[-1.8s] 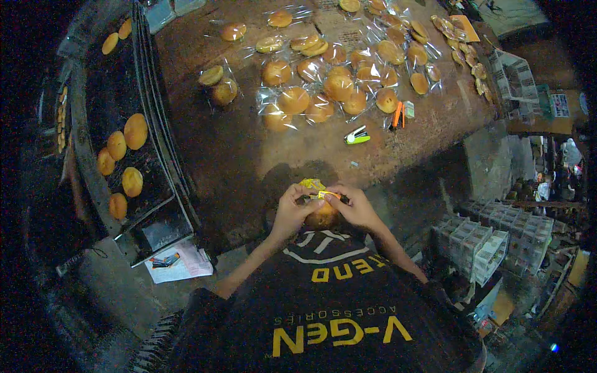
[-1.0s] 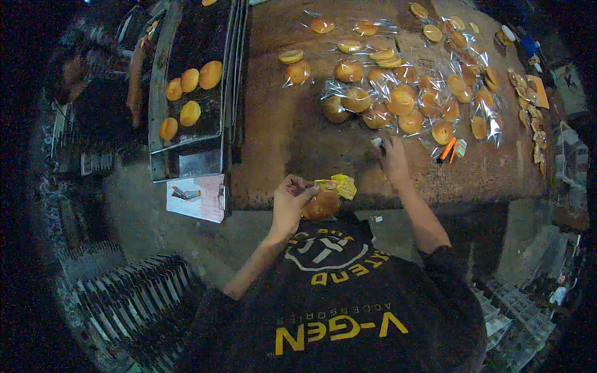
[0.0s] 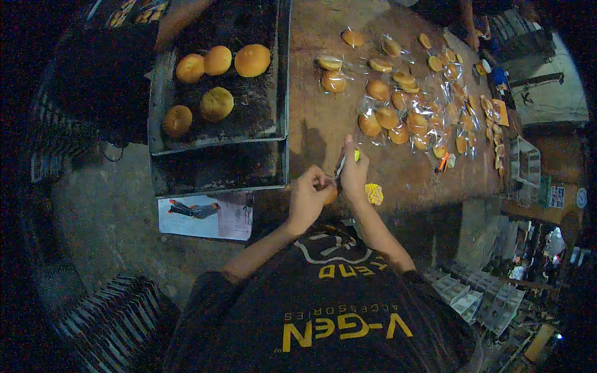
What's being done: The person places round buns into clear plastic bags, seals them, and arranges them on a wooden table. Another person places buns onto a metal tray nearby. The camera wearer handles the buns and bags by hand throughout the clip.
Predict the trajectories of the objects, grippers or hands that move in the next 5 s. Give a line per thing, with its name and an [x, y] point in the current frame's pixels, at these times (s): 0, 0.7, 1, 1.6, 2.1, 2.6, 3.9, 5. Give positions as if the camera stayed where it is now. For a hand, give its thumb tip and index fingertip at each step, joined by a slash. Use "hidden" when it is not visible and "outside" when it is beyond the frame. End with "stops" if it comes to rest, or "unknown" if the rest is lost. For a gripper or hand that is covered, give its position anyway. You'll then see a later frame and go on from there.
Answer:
green stapler: [347, 159] [350, 149] [360, 159] stops
bun in clear bag: [328, 193] [311, 195] [335, 187] hidden hidden hidden hidden hidden
bun in clear bag: [439, 149] [439, 149] [439, 149] [439, 149] [439, 149] [431, 147] [377, 192] [358, 180]
small yellow label: [332, 187] [311, 187] [336, 171] hidden hidden hidden hidden hidden
left hand: [333, 185]/[321, 185] [310, 189]/[300, 185] [329, 171]/[322, 164] [344, 169]/[339, 167] [327, 182]/[325, 184] [343, 189]/[342, 191] [379, 185]/[370, 160] [362, 182]/[350, 165]
right hand: [347, 142]/[340, 156] [337, 148]/[347, 142] [339, 192]/[334, 169] [407, 101]/[388, 106] [384, 153]/[379, 161] [437, 144]/[443, 146] [396, 178]/[398, 172] [374, 174]/[370, 172]

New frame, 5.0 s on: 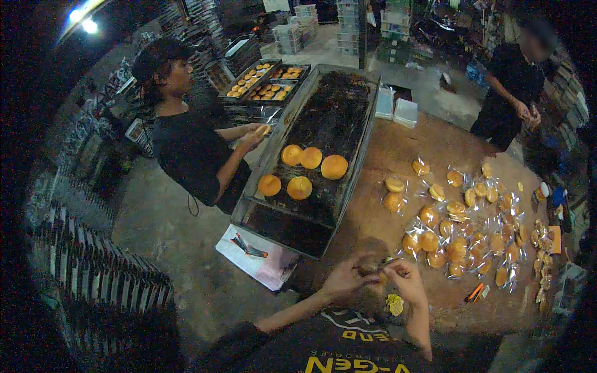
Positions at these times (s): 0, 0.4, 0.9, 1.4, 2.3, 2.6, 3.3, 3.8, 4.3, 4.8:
bun in clear bag: [369, 270] [360, 281] [384, 268] [390, 250] [404, 251] [405, 248] [393, 230] [398, 250] [388, 283] [375, 310]
left hand: [372, 272]/[371, 260] [369, 263]/[366, 262] [379, 247]/[388, 254] [385, 231]/[392, 246] [405, 254]/[409, 234] [404, 244]/[407, 237] [395, 229]/[394, 229] [399, 252]/[399, 247] [387, 269]/[382, 253] [377, 298]/[373, 285]
right hand: [386, 271]/[384, 270] [391, 257]/[384, 262] [413, 251]/[405, 254] [404, 240]/[399, 237] [414, 250]/[412, 248] [410, 247]/[412, 239] [403, 230]/[403, 225] [408, 257]/[408, 246] [408, 284]/[407, 281] [387, 315]/[392, 307]

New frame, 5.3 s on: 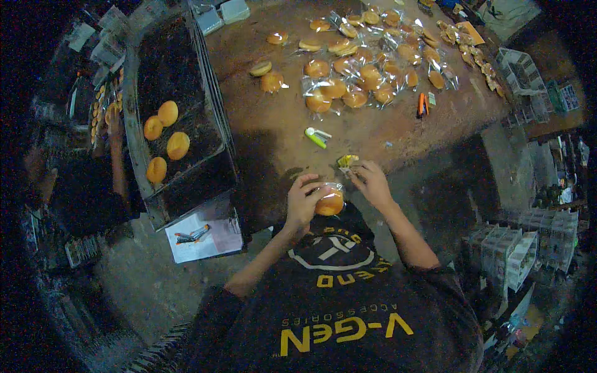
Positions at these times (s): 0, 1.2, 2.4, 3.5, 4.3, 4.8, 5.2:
green stapler: [317, 137] [317, 137] [310, 150] [319, 133] stops
bun in clear bag: [328, 200] [348, 193] [310, 176] [292, 189] [489, 77] hidden hidden
small yellow label: [351, 168] [345, 180] [311, 166] [285, 178] [493, 84] hidden hidden
left hand: [328, 189]/[317, 176] [342, 179]/[335, 179] [295, 169]/[286, 174] [281, 188]/[276, 189] [312, 148]/[317, 154] [298, 147]/[306, 151] [298, 153]/[304, 155]
right hand: [354, 177]/[354, 171] [348, 175]/[346, 173] [309, 138]/[306, 139] [303, 168]/[303, 149] [359, 121]/[355, 124] [407, 81]/[407, 83] [370, 93]/[375, 80]

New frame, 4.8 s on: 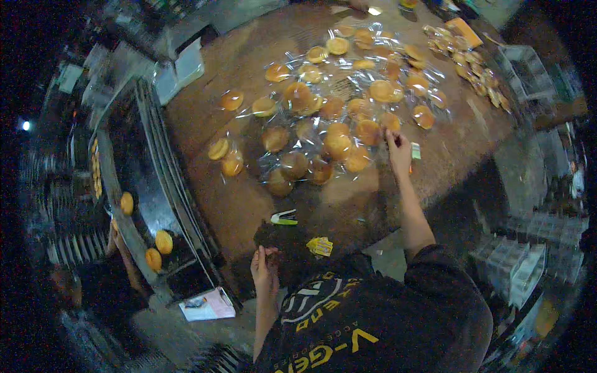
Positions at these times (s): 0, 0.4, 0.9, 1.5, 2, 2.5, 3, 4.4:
bun in clear bag: [338, 144] [336, 152] [285, 257] [265, 295] [265, 282] [244, 278] [220, 297] [231, 257]
left hand: [259, 248]/[268, 251] [258, 258]/[264, 259] [290, 253]/[290, 240] [262, 280]/[267, 264] [257, 276]/[260, 261] [241, 269]/[248, 252] [210, 275]/[234, 273] [233, 252]/[231, 239]
right hand: [382, 136]/[384, 136] [339, 156]/[345, 138] [299, 248]/[304, 237] [285, 258]/[287, 262] [283, 233]/[284, 244] [257, 231]/[259, 238] [235, 254]/[236, 245] [238, 240]/[234, 233]

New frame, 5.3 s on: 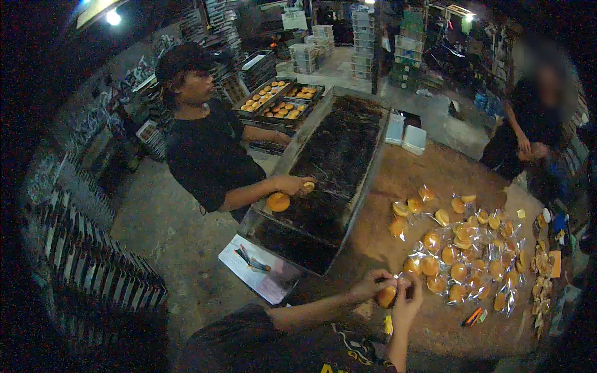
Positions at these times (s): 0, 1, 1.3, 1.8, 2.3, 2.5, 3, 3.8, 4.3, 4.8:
green stapler: [395, 285] [395, 285] [395, 285] [395, 285] [395, 285] [395, 285] [395, 285] [395, 285] [385, 288] [421, 345]
bun in clear bag: [386, 294] [386, 307] [361, 303] [365, 317] [389, 324] [390, 323] [370, 326] [371, 318] [358, 321] [392, 347]
small yellow label: hidden hidden hidden hidden [404, 311] [399, 310] [383, 318] [380, 305] [362, 308] hidden
left hand: [394, 282]/[394, 282] [390, 293]/[382, 279] [368, 290]/[363, 278] [375, 309]/[371, 300] [396, 312]/[389, 303] [392, 311]/[385, 302] [373, 315]/[369, 306] [373, 305]/[364, 297] [354, 311]/[345, 305] [401, 344]/[400, 337]
right hand: [401, 284]/[403, 278] [409, 304]/[411, 299] [395, 333]/[401, 327] [393, 333]/[399, 328] [402, 314]/[405, 310] [400, 316]/[403, 306] [384, 320]/[385, 315] [401, 299]/[399, 300] [384, 292]/[393, 283] [431, 337]/[422, 335]

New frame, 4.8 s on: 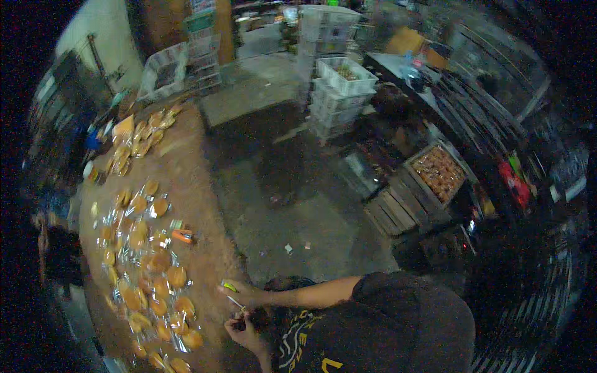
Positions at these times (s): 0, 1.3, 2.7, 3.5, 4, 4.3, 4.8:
green stapler: [231, 293] [245, 241] [246, 254] [262, 257] [187, 197] [200, 217] [220, 266]
bun in clear bag: [250, 320] [253, 265] [258, 286] [256, 275] [176, 213] hidden hidden
small yellow label: hidden hidden [247, 275] [243, 263] [166, 194] hidden hidden
left hand: [243, 314]/[237, 321] [254, 258]/[250, 260] [248, 278]/[240, 281] [241, 270]/[234, 273] [196, 288]/[193, 289] [206, 294]/[209, 294] [204, 294]/[211, 294]
right hand: [218, 291]/[224, 295] [239, 235]/[239, 241] [234, 254]/[242, 255] [248, 261]/[250, 261] [180, 200]/[183, 201] [190, 219]/[197, 219] [225, 267]/[217, 260]

